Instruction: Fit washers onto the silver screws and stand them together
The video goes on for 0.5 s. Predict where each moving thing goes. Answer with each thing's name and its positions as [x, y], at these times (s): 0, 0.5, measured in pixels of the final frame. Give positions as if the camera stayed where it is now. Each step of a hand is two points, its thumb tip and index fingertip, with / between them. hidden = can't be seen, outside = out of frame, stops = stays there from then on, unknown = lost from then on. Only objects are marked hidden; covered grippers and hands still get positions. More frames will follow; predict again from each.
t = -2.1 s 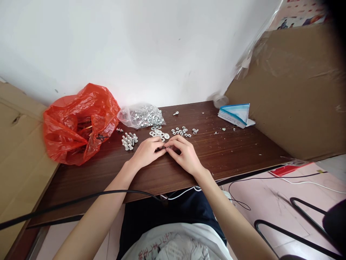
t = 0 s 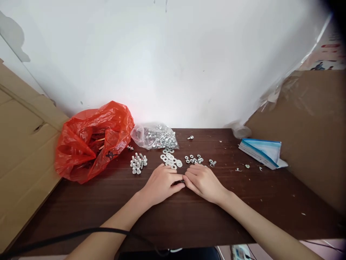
right hand: [182, 176]/[190, 185] [185, 186]/[186, 187]

